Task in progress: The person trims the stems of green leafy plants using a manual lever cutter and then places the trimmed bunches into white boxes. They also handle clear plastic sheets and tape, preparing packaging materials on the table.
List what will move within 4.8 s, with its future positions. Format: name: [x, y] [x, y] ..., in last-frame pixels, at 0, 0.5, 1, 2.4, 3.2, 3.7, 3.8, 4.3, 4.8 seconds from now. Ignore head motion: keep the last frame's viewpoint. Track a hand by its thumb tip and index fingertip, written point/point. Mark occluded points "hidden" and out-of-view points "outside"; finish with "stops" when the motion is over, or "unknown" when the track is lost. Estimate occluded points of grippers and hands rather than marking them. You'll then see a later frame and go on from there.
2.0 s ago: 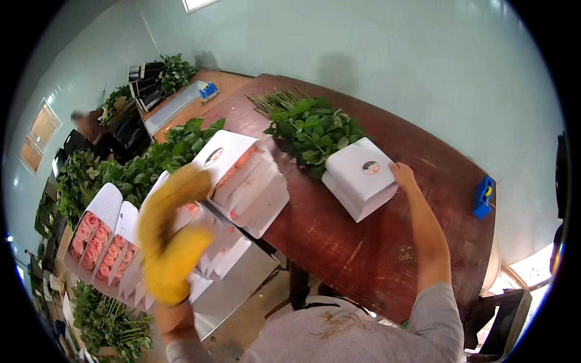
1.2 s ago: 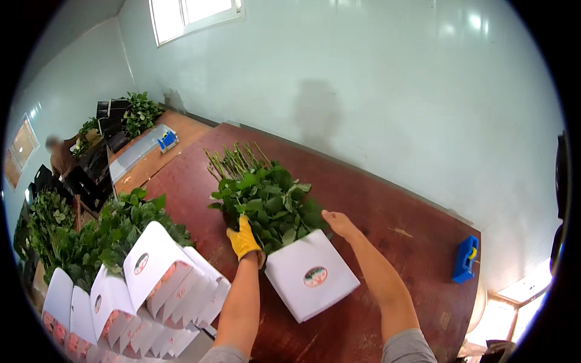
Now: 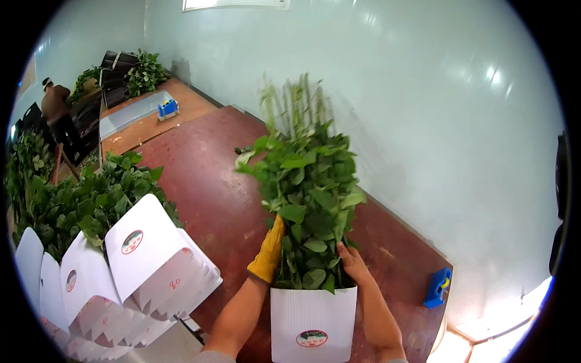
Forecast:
rose bunch in white paper sleeve: [309, 204] [378, 248] [374, 320] [358, 346] stops
left hand: [275, 223]/[284, 216] [334, 252]/[345, 245] [362, 309]/[365, 306] [427, 325]/[429, 307] [412, 358]/[417, 335] [403, 360]/[417, 331] [402, 358]/[417, 330] [400, 351]/[418, 329] [402, 353]/[424, 336]
right hand: [337, 242]/[339, 248] [356, 313]/[352, 301] [326, 347]/[318, 342] outside/[393, 362] [409, 345]/[396, 348] [408, 344]/[397, 350] [408, 343]/[396, 349] [414, 337]/[397, 347] [413, 339]/[398, 347]

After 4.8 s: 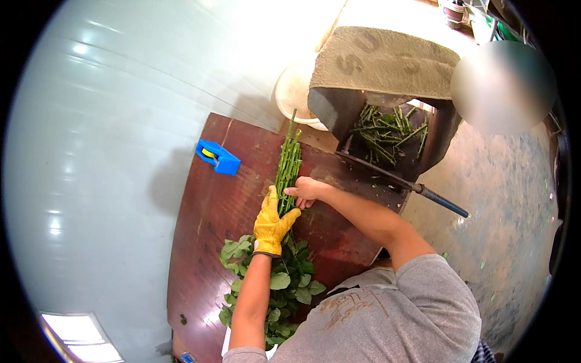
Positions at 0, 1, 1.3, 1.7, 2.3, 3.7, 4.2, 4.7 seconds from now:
rose bunch in white paper sleeve: [283, 270] [283, 273] [282, 273] [282, 274] [289, 272] [283, 318] [283, 349] outside
cutter lever with black handle: [418, 188] [418, 188] [418, 188] [418, 188] [418, 188] [389, 179] [409, 184] [456, 182]
left hand: [297, 213]/[271, 187] [299, 215]/[268, 189] [291, 211]/[268, 192] [289, 210]/[269, 191] [289, 210]/[271, 191] [300, 264]/[272, 240] [368, 307]/[352, 285] outside/[408, 343]
right hand: [284, 189]/[300, 201] [296, 187]/[308, 195] [337, 203]/[338, 205] [293, 212]/[296, 206] [305, 197]/[304, 194] [440, 205]/[441, 192] [478, 233]/[474, 222] unknown

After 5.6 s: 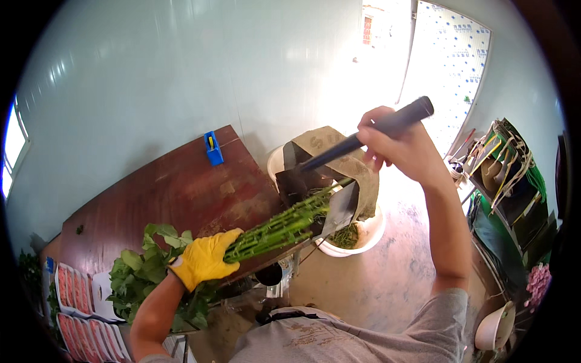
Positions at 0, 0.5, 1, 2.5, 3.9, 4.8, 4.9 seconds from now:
rose bunch in white paper sleeve: [150, 272] [167, 269] [170, 264] [172, 259] [182, 258] [196, 256] [197, 255]
cutter lever with black handle: [334, 152] [342, 166] [324, 244] [350, 194] [294, 136] [321, 137] [324, 136]
left hand: [238, 263]/[239, 232] [244, 244]/[246, 223] [246, 248]/[247, 226] [246, 245]/[244, 226] [264, 235]/[263, 214] [276, 232]/[283, 212] [277, 231]/[284, 211]
right hand: [360, 136]/[362, 134] [383, 153]/[384, 155] [372, 300]/[365, 299] [415, 216]/[405, 187] [306, 70]/[330, 77] [341, 55]/[353, 59] [347, 55]/[361, 57]

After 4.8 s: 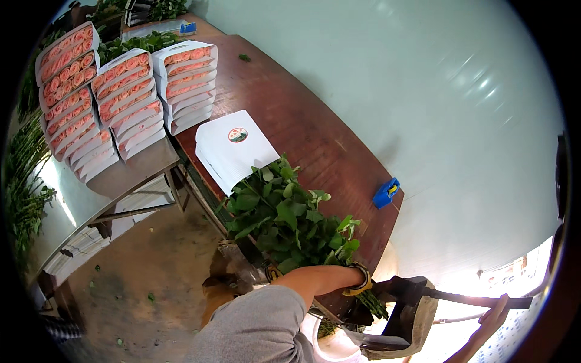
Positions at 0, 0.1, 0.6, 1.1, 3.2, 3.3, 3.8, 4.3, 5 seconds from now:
rose bunch in white paper sleeve: [283, 213] [284, 214] [290, 216] [288, 220] [311, 232] [318, 234] [326, 234] [336, 240] [335, 236]
cutter lever with black handle: [440, 295] [440, 296] [445, 297] [447, 295] [334, 327] [325, 323] [366, 341] [334, 322] [339, 324]
left hand: [346, 290]/[362, 286] [347, 291]/[363, 286] [356, 292]/[366, 288] [357, 293]/[364, 289] [351, 285]/[359, 278] [350, 288]/[363, 275] [344, 286]/[357, 272] [344, 286]/[357, 269] [343, 287]/[357, 266]
right hand: [508, 295]/[503, 297] [507, 296]/[504, 299] [508, 296]/[505, 299] [506, 299]/[501, 300] [295, 362]/outside [294, 350]/[293, 354] outside [289, 358]/[289, 359] [295, 360]/[294, 359]

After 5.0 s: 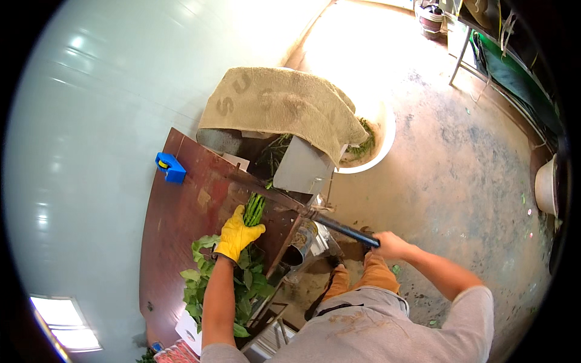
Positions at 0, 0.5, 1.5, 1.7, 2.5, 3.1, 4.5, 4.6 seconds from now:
rose bunch in white paper sleeve: [204, 281] [238, 284] [233, 293] [232, 294] [214, 278] [238, 277] [244, 279] [243, 278]
left hand: [263, 228]/[240, 207] [262, 229]/[240, 207] [257, 242]/[238, 221] [256, 250]/[239, 230] [261, 233]/[247, 212] [259, 232]/[248, 212] stops
right hand: [371, 252]/[372, 248] [362, 249]/[362, 233] [361, 225]/[363, 220] [354, 227]/[356, 220] [296, 263]/[295, 258] [301, 245]/[302, 242] stops

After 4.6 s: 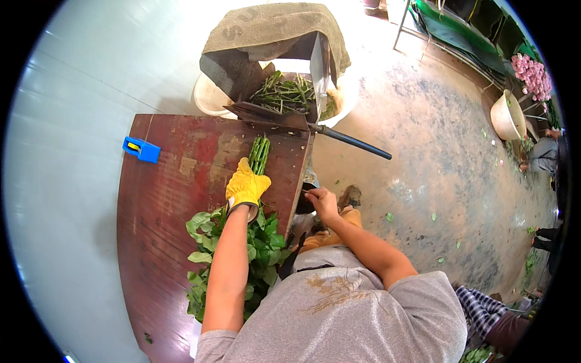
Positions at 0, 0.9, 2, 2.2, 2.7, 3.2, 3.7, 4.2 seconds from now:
tan rubber band: [304, 191] [298, 178] [268, 175] [267, 174] [264, 174] [261, 169] [284, 163] [275, 180]
right hand: [307, 195]/[309, 193] [303, 176]/[303, 175] [269, 169]/[267, 169] [267, 168]/[266, 168] [263, 163]/[263, 168] [262, 162]/[262, 163] [283, 159]/[281, 162] [273, 171]/[273, 175]

